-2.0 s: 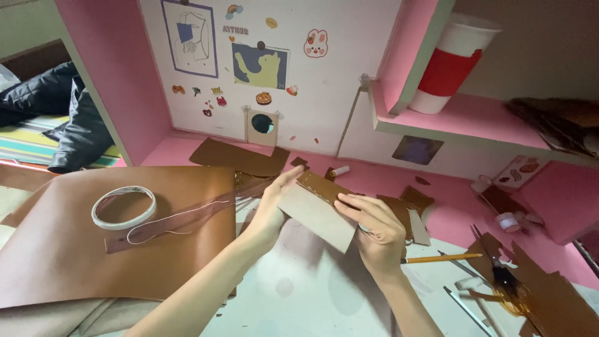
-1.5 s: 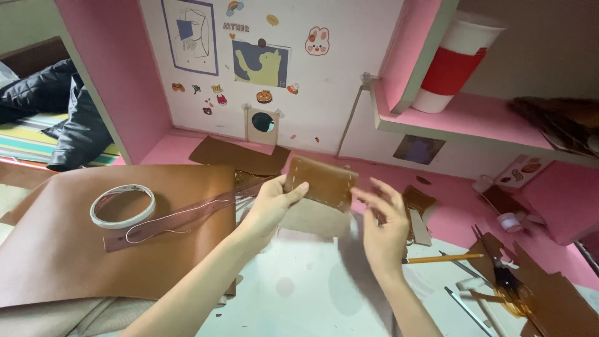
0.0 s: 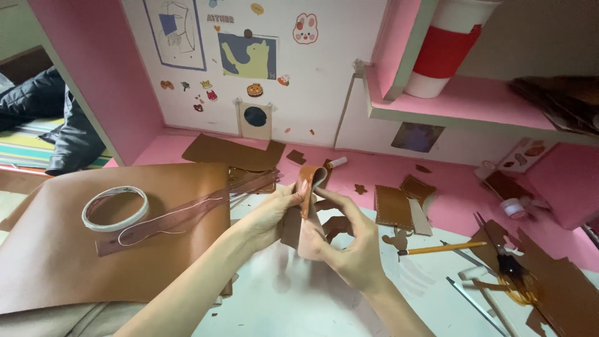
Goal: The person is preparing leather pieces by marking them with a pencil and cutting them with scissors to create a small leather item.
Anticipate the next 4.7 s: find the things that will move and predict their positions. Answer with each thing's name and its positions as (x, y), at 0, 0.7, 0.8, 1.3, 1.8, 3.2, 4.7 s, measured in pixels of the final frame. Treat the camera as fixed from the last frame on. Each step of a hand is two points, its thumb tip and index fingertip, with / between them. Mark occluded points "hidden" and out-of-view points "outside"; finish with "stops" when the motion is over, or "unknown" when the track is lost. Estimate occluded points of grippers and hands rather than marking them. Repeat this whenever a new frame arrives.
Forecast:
stitched brown leather piece with beige backing: (308, 213) (322, 214) (323, 215) (317, 220) (322, 225) (326, 285) (334, 279)
left hand: (309, 192)/(308, 198) (319, 188)/(318, 179) (325, 191)/(320, 182) (312, 181)/(316, 181) (320, 190)/(323, 188) (309, 284)/(325, 269) (330, 273)/(344, 256)
right hand: (308, 228)/(316, 190) (349, 188)/(347, 181) (350, 188)/(349, 181) (341, 191)/(341, 185) (352, 189)/(343, 193) (327, 238)/(319, 228) (444, 263)/(436, 243)

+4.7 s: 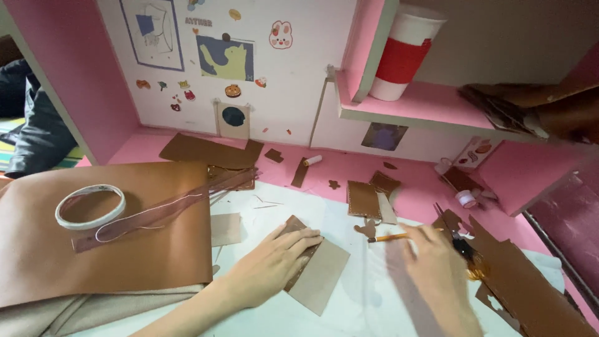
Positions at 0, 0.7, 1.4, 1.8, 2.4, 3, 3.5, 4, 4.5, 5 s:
stitched brown leather piece with beige backing: (309, 265) (314, 264) (308, 270) (304, 273) (308, 278) (306, 278) (310, 269) (310, 272) (308, 274) (311, 267)
orange pencil: (402, 236) (443, 231) (349, 253) (334, 256) (339, 241) (329, 245) (354, 224) (341, 230) (329, 231) (340, 217)
left hand: (305, 259)/(319, 244) (308, 261)/(321, 240) (304, 263)/(320, 239) (303, 270)/(305, 267) (306, 269)/(316, 256) (305, 267)/(315, 248) (308, 263)/(321, 238) (307, 262)/(321, 241) (305, 261)/(318, 247) (307, 261)/(321, 238)
right hand: (407, 247)/(400, 230) (423, 226)/(431, 224) (315, 248)/(333, 271) (303, 252)/(324, 273) (309, 241)/(329, 262) (306, 237)/(323, 262) (331, 221)/(343, 245) (319, 225)/(331, 246) (305, 228)/(318, 250) (322, 217)/(334, 239)

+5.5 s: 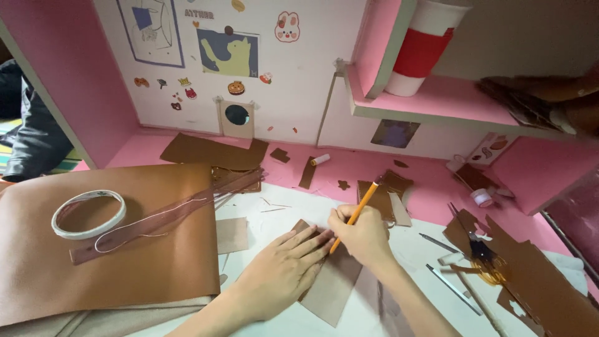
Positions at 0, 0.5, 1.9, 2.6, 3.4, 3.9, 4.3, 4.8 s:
stitched brown leather piece with beige backing: (324, 273) (325, 272) (322, 279) (325, 272) (317, 256) (282, 214) (283, 200) (293, 199)
orange pencil: (356, 215) (378, 199) (347, 232) (374, 202) (366, 221) (359, 205) stops
left hand: (321, 267)/(334, 241) (320, 266)/(334, 240) (318, 268)/(329, 249) (321, 267)/(333, 241) (304, 265)/(298, 199) (263, 195)/(251, 171) (235, 182)/(243, 185) (232, 173)/(254, 163)
right hand: (337, 212)/(355, 230) (358, 199)/(372, 217) (328, 230)/(345, 251) (360, 203)/(368, 220) (364, 201)/(347, 189) (317, 212)/(314, 204) (318, 214)/(312, 196) (343, 196)/(342, 191)

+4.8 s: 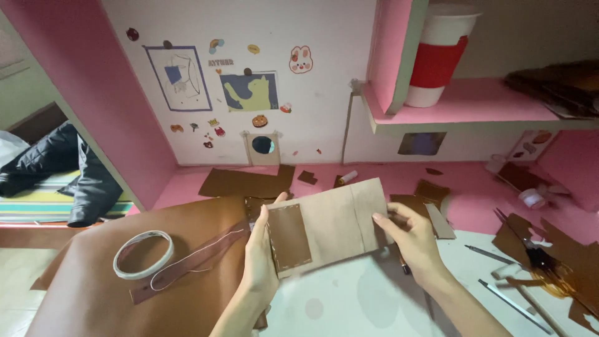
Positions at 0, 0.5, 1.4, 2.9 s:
stitched brown leather piece with beige backing: (326, 227) (332, 237) (329, 243) (328, 256)
left hand: (264, 209)/(284, 195) (314, 230)/(301, 208) (321, 213)/(320, 218) (318, 217)/(307, 232)
right hand: (377, 218)/(375, 213) (375, 220)/(373, 216) (376, 220)/(372, 219) (564, 237)/(567, 244)

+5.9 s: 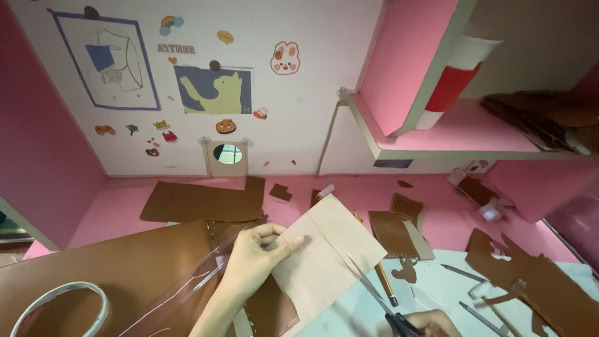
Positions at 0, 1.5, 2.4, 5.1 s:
stitched brown leather piece with beige backing: (309, 271) (302, 277) (302, 278) (309, 284)
left hand: (304, 239)/(299, 244) (305, 242)/(295, 249) (303, 240)/(296, 246) (314, 249)/(308, 256)
right hand: (408, 332)/(400, 330) (398, 334)/outside (399, 332)/outside unknown

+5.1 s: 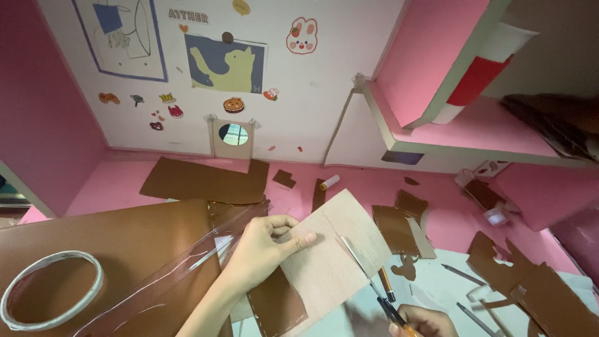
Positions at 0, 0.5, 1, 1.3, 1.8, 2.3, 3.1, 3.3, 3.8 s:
stitched brown leather piece with beige backing: (311, 270) (315, 279) (314, 280) (313, 279) (325, 297) (320, 294) stops
left hand: (319, 236)/(311, 242) (326, 248)/(319, 254) (325, 246)/(318, 254) (322, 240)/(318, 252) (334, 257)/(326, 277) (332, 254)/(326, 270) (328, 248)/(322, 261) (327, 245)/(325, 256) (332, 252)/(330, 260)

